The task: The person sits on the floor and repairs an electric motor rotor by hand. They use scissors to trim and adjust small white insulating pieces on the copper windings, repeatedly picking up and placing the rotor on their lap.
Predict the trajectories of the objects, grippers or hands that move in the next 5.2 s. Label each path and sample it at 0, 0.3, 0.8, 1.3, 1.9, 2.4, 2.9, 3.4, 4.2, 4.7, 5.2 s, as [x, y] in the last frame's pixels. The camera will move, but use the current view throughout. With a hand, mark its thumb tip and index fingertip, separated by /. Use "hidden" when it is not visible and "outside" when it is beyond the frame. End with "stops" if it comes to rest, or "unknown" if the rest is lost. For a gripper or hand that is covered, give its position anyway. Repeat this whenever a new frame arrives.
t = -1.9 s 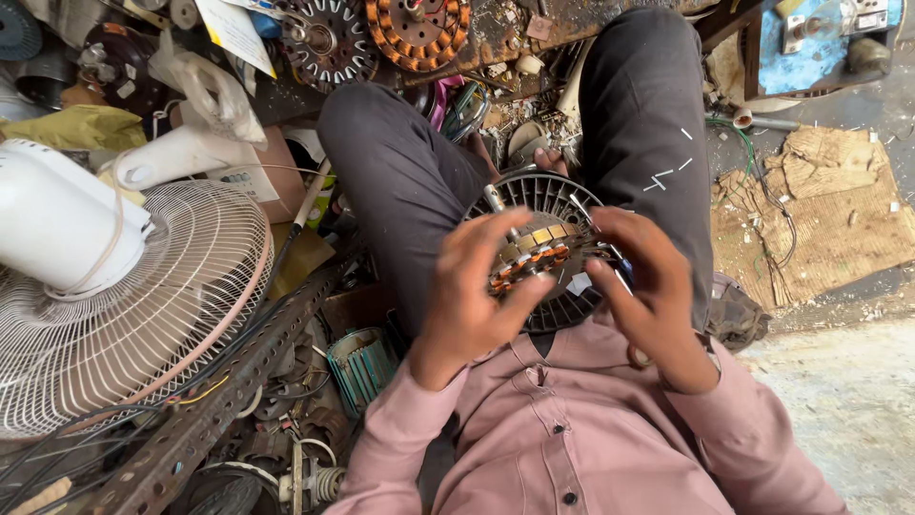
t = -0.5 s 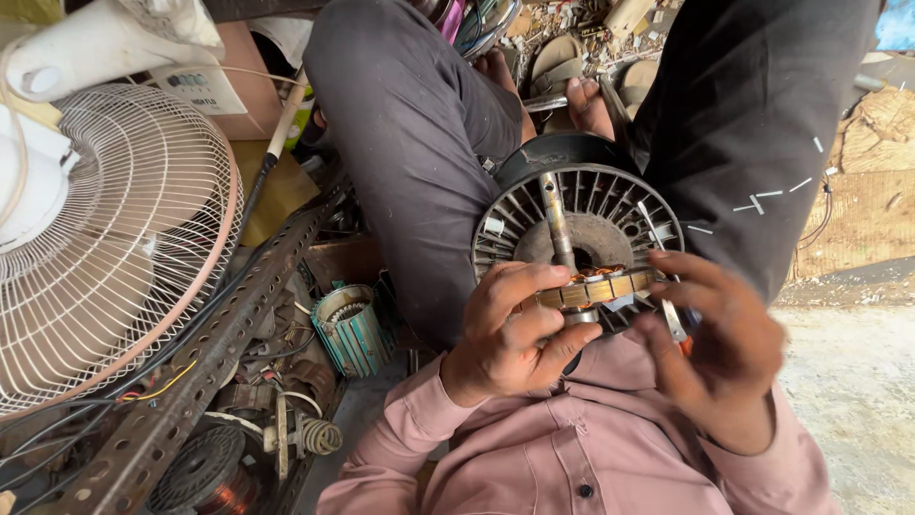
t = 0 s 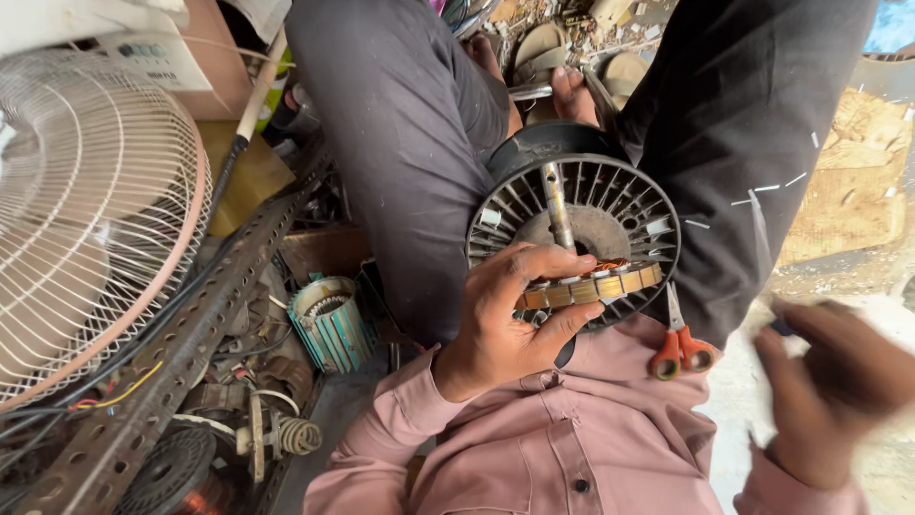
copper-wound motor rotor with shaft: [589, 288] [593, 284] [596, 281] [597, 278] [580, 263] [582, 251] [586, 257] [569, 255] [566, 230] [568, 219] [576, 210]
blue-handled blade tool: [775, 303] [741, 357] [692, 329] [634, 340] [754, 257] [655, 279] [663, 285] [671, 292] stops
left hand: [601, 306]/[573, 257] [604, 302]/[585, 256] [610, 299]/[588, 253] [605, 292]/[586, 245] [576, 291]/[538, 240] [581, 279]/[566, 220] [592, 273]/[591, 214] [545, 266]/[529, 225] [548, 242]/[527, 185] [540, 218]/[519, 172] [563, 199]/[555, 136]
right hand: [746, 330]/[759, 315] [772, 388]/[771, 359] [710, 348]/[711, 322] [660, 418]/[634, 352] [747, 273]/[757, 241] [593, 277]/[588, 266] [610, 273]/[606, 234] [674, 234]/[634, 196] [638, 212]/[627, 173] [648, 203]/[604, 171] [598, 221]/[590, 175]

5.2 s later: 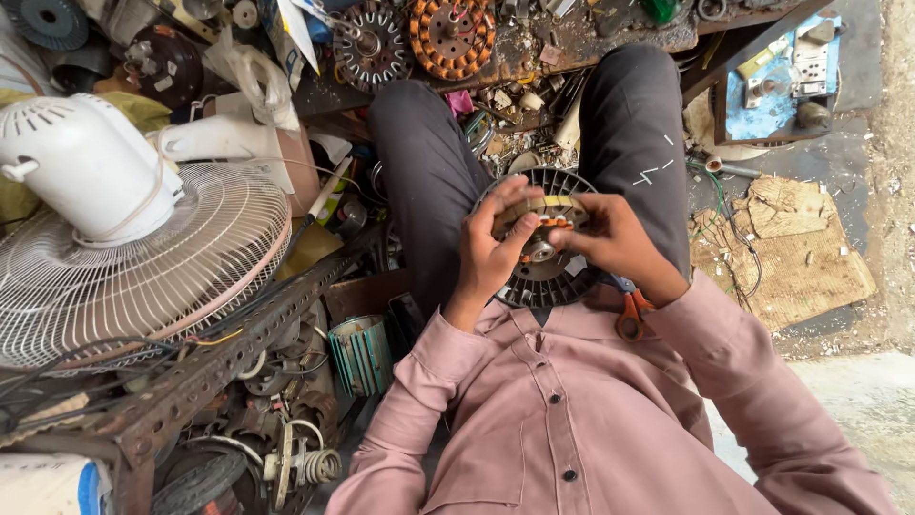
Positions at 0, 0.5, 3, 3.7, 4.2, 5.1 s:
copper-wound motor rotor with shaft: [540, 226] [565, 205] stops
left hand: [528, 214]/[519, 179] [545, 258]/[523, 228] outside unknown
right hand: [554, 225]/[545, 200] [592, 268]/[601, 248] [427, 3]/[405, 15] outside outside [643, 278]/[641, 265]

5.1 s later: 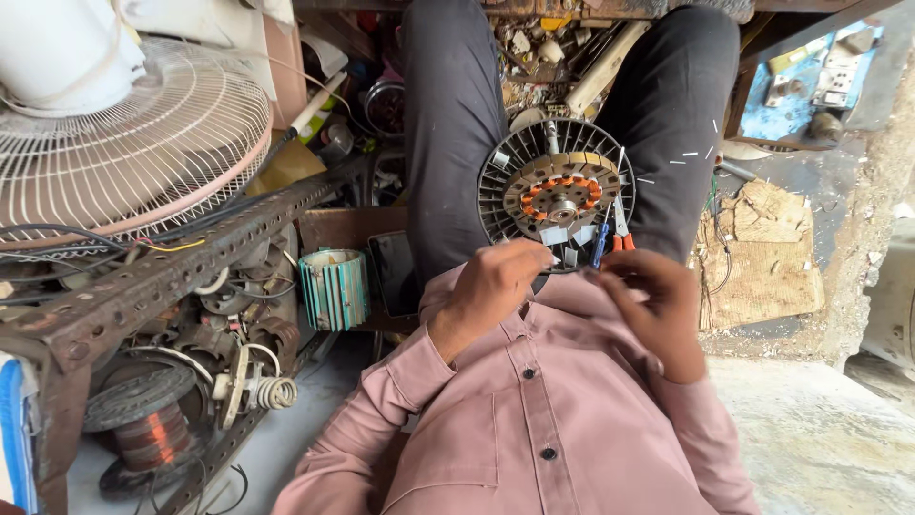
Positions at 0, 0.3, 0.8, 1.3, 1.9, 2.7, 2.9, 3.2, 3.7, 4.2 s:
copper-wound motor rotor with shaft: [562, 193] [562, 193] [562, 193] [562, 193] [562, 193] [575, 192] [574, 195] [573, 200] [563, 215] [564, 215]
small white insulating piece: [555, 262] [565, 259] [571, 245] [566, 265] [558, 262] [569, 205] [577, 208] [579, 213] hidden hidden
left hand: [539, 262]/[544, 256] [545, 266]/[561, 261] [539, 269]/[547, 248] [559, 270]/[557, 265] [550, 276]/[545, 275] [557, 197]/[575, 167] [567, 210]/[569, 167] [573, 214]/[562, 177] [571, 238]/[550, 190] [586, 265]/[546, 195]
right hand: [609, 275]/[610, 262] [563, 263]/[559, 254] [583, 247]/[583, 242] [572, 272]/[576, 271] [562, 275]/[557, 281] [570, 211]/[592, 208] [583, 218]/[590, 203] [588, 214]/[612, 203] [582, 244]/[603, 218] [591, 262]/[614, 242]

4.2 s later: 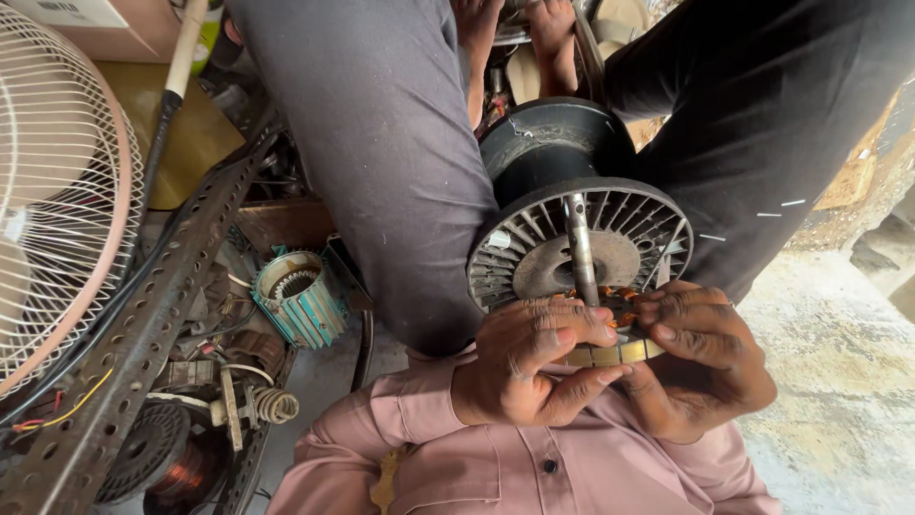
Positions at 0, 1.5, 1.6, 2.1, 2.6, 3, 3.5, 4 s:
copper-wound motor rotor with shaft: [598, 340] [590, 309] [590, 309] [590, 309] [590, 309] [590, 309] [607, 279] [598, 280]
small white insulating piece: hidden [606, 275] [606, 275] [574, 309] [555, 307] [566, 344] [596, 291] [610, 286]
left hand: [621, 376]/[572, 327] [524, 295]/[517, 290] [524, 294]/[520, 284] [576, 360]/[572, 340] [553, 326]/[550, 330] [558, 348]/[549, 346] [596, 320]/[620, 243] [603, 303]/[582, 241]
right hand: [626, 359]/[661, 328] [560, 298]/[555, 286] [557, 297]/[544, 284] [585, 304]/[579, 297] [567, 316]/[570, 325] [568, 376]/[585, 367] [597, 292]/[636, 290] [619, 290]/[652, 284]

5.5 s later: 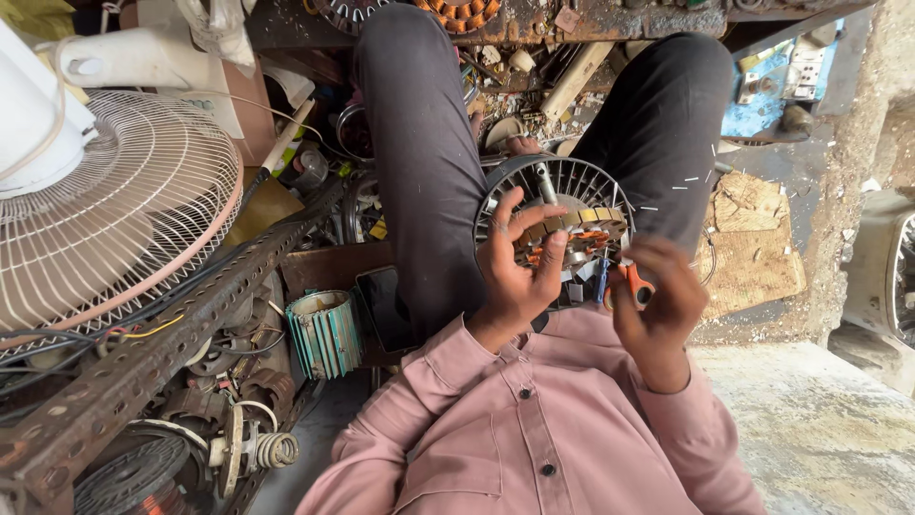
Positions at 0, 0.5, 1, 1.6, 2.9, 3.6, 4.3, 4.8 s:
copper-wound motor rotor with shaft: [569, 233] [577, 231] [562, 221] [555, 218] [573, 222] [574, 239] [577, 255] [566, 237]
small white insulating piece: hidden hidden [585, 267] [570, 282] [565, 230] hidden hidden hidden
left hand: [558, 231]/[518, 187] [589, 234]/[543, 157] [560, 222]/[530, 182] [558, 295]/[558, 287] [544, 222]/[563, 199] [576, 262]/[552, 225] [566, 297]/[528, 271] [519, 295]/[494, 271]
right hand: [608, 271]/[616, 248] [563, 285]/[563, 268] [589, 281]/[593, 276] [569, 291]/[573, 292] [573, 234]/[591, 231] [598, 245]/[615, 233] [629, 286]/[642, 271] [573, 292]/[569, 269]

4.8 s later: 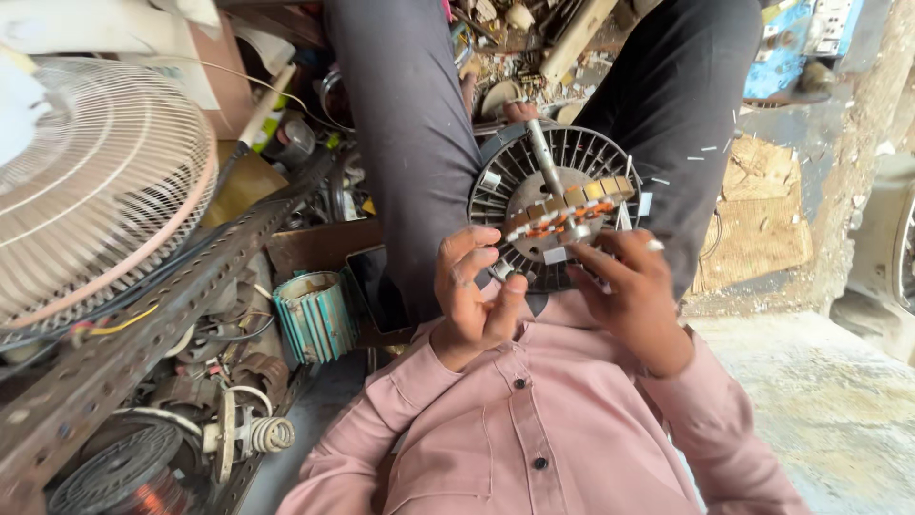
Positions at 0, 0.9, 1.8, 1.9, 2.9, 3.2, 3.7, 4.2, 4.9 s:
small white insulating piece: [555, 256] [550, 298] [549, 299] [543, 291] [582, 226] hidden hidden hidden hidden
small white insulating piece: hidden [589, 246] [589, 246] [589, 246] hidden hidden hidden [577, 272] [562, 274]
left hand: [518, 274]/[491, 249] [543, 305]/[542, 301] [545, 299]/[539, 300] [544, 290]/[540, 296] [579, 229]/[555, 180] [575, 233]/[546, 180] [555, 250]/[517, 217] [568, 283]/[565, 279] [555, 287]/[551, 284]
right hand: [576, 267]/[572, 243] [555, 296]/[559, 299] [556, 301]/[552, 301] [558, 314]/[561, 300] [586, 219]/[603, 212] [580, 221]/[607, 197] [645, 229]/[646, 203] [587, 278]/[595, 280] [565, 280]/[566, 286]

